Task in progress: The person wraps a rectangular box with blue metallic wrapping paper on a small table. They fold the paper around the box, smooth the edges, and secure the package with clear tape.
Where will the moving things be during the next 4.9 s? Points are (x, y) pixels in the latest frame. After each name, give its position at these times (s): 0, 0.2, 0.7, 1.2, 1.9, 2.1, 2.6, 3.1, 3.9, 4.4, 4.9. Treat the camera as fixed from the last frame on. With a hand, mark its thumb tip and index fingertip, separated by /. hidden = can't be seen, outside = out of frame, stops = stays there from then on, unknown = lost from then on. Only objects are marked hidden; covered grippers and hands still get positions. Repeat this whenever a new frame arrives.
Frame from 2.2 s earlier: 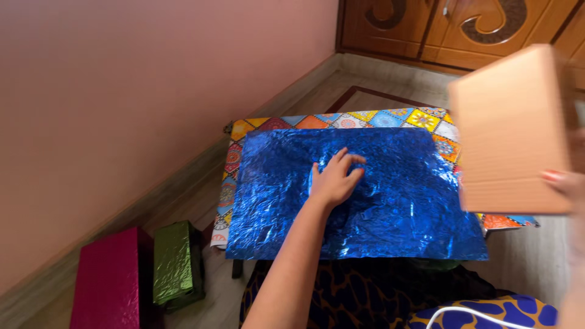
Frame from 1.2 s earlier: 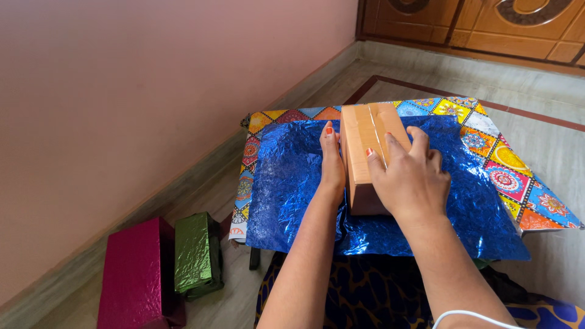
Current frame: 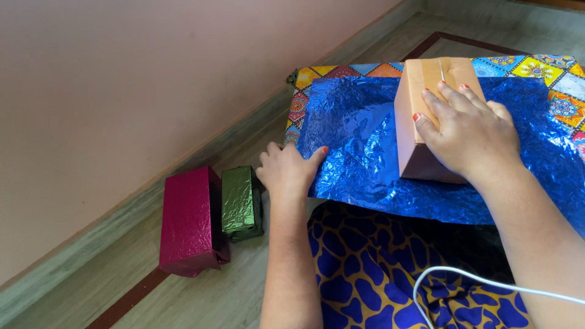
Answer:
brown cardboard box: (439, 117) (438, 119) (436, 123) (464, 103) (447, 112) (442, 114) (430, 121) (417, 123) (475, 111) (499, 87) (469, 96)
blue metallic wrapping paper: (430, 154) (432, 155) (434, 150) (454, 140) (475, 135) (484, 132) (435, 148) (412, 146) (385, 180) (367, 200) (366, 201)
left hand: (328, 151)/(290, 140) (328, 153)/(294, 153) (331, 140)/(299, 118) (382, 116)/(389, 78) (452, 187)/(443, 136) (416, 171)/(427, 143) (327, 158)/(309, 148) (315, 165)/(294, 154) (250, 172)/(233, 155) (225, 190)/(204, 171) (237, 184)/(219, 169)
right hand: (420, 121)/(428, 92) (418, 122)/(426, 92) (415, 123)/(424, 94) (423, 128)/(421, 109) (427, 145)/(437, 110) (418, 156)/(436, 112) (393, 141)/(420, 97) (415, 153)/(420, 108) (485, 123)/(514, 85) (501, 127)/(515, 106) (439, 167)/(449, 143)

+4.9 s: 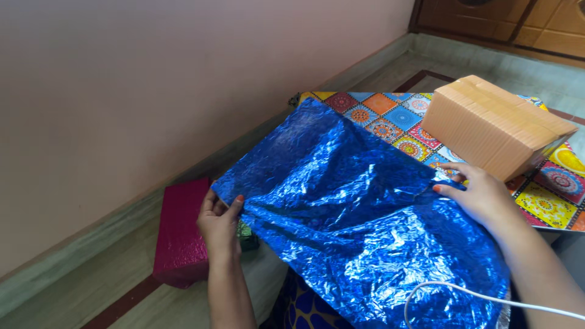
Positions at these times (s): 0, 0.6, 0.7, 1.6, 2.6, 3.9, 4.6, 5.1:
blue metallic wrapping paper: (366, 219) (398, 202) (399, 204) (391, 204) (391, 202) (390, 219) (392, 218) (395, 218)
left hand: (239, 198)/(222, 182) (274, 186)/(241, 184) (276, 187)/(244, 183) (278, 189)/(247, 184) (278, 193)/(250, 187) (392, 156)/(392, 135) stops
right hand: (434, 189)/(443, 166) (483, 180)/(471, 170) (486, 179)/(468, 168) (382, 170)/(394, 142) (384, 173)/(392, 147) (385, 182)/(414, 151) (459, 204)/(477, 178) (523, 193)/(541, 188)

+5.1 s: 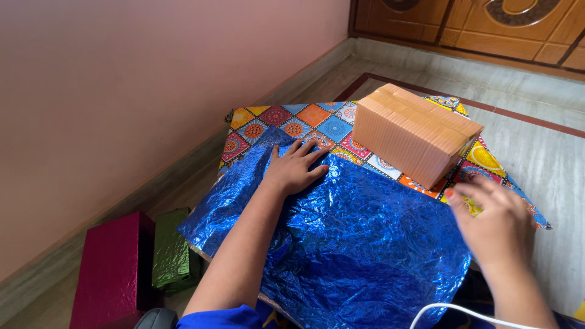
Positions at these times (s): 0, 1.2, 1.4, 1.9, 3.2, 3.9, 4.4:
brown cardboard box: (414, 134) (388, 188) (362, 200) (372, 192) stops
blue metallic wrapping paper: (338, 233) (327, 238) (329, 238) (328, 235) (328, 221) (355, 208) (360, 195)
left hand: (327, 169)/(328, 147) (330, 168)/(329, 146) (330, 167)/(329, 145) (330, 167)/(330, 145) (296, 136)/(278, 104) (273, 132)/(261, 127) (267, 130)/(255, 120)
right hand: (446, 196)/(462, 189) (371, 237)/(434, 202) (345, 266)/(385, 225) (461, 233)/(475, 221) (448, 238)/(459, 215) (459, 185)/(461, 161) (431, 138)/(429, 120)

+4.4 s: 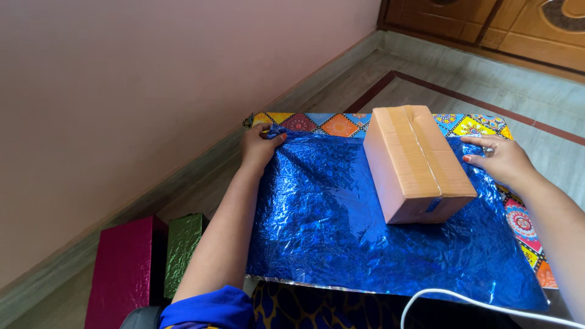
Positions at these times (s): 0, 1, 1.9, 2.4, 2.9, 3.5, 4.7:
brown cardboard box: (416, 164) (410, 159) (403, 184) stops
blue metallic wrapping paper: (379, 219) (385, 220) (385, 220) (385, 220) (385, 220) (387, 216) (397, 213)
left hand: (284, 137)/(273, 125) (371, 205)/(360, 184) (360, 186)/(348, 165) (362, 189)/(357, 168) (336, 187)/(315, 155) (289, 203)/(265, 207) (288, 233)/(258, 211)
right hand: (464, 160)/(463, 139) (392, 210)/(450, 173) (366, 231)/(437, 213) (363, 231)/(432, 211) (375, 244)/(428, 195) (376, 242)/(423, 201) (380, 240)/(428, 199)

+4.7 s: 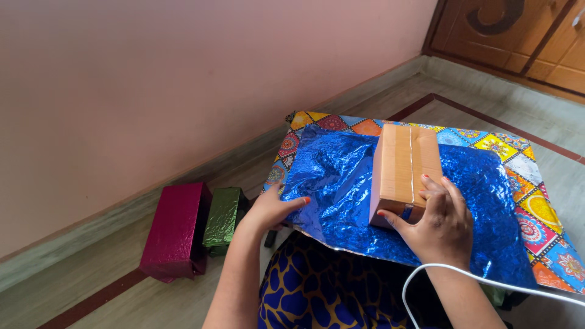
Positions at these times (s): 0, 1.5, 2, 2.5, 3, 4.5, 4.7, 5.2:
brown cardboard box: (406, 175) (410, 171) (438, 163) (436, 158) hidden hidden hidden hidden
blue metallic wrapping paper: (402, 201) (430, 204) (432, 203) (434, 205) (436, 204) (436, 206) (437, 207) (434, 198)
left hand: (307, 204)/(284, 188) (390, 163)/(390, 122) (415, 177)/(415, 162) (420, 145)/(425, 119) (416, 181)/(422, 168) (427, 177)/(430, 157) stops
right hand: (383, 218)/(426, 185) (385, 214)/(423, 183) (413, 199)/(422, 189) (416, 209)/(433, 187) (425, 198)/(438, 176) (478, 228)/(499, 225) (482, 221)/(488, 220) (487, 196)/(480, 165)

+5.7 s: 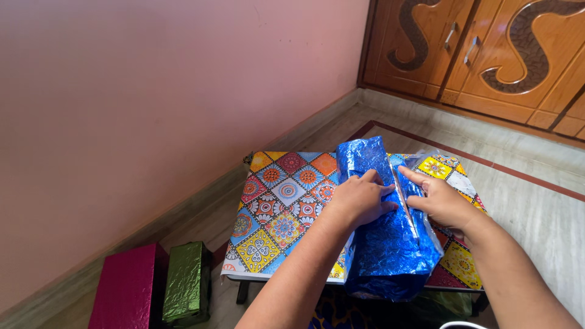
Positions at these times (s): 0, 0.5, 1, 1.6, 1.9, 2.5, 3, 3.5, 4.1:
blue metallic wrapping paper: (386, 221) (386, 223) (384, 225) (379, 224) (381, 225) (383, 224) (381, 217) (381, 216) (409, 242)
left hand: (396, 209)/(394, 188) (393, 208)/(390, 193) (391, 200)/(395, 198) (397, 200)/(373, 181) (388, 200)/(379, 176) (385, 200)/(382, 187) (385, 195)/(382, 187) (393, 209)/(385, 190) (398, 246)/(391, 217)
right hand: (408, 203)/(398, 170) (393, 209)/(392, 168) (389, 216)/(403, 150) (404, 209)/(404, 149) (400, 207)/(403, 150) (406, 180)/(412, 155) (405, 161)/(397, 153) (407, 161)/(391, 160) (485, 226)/(477, 221)

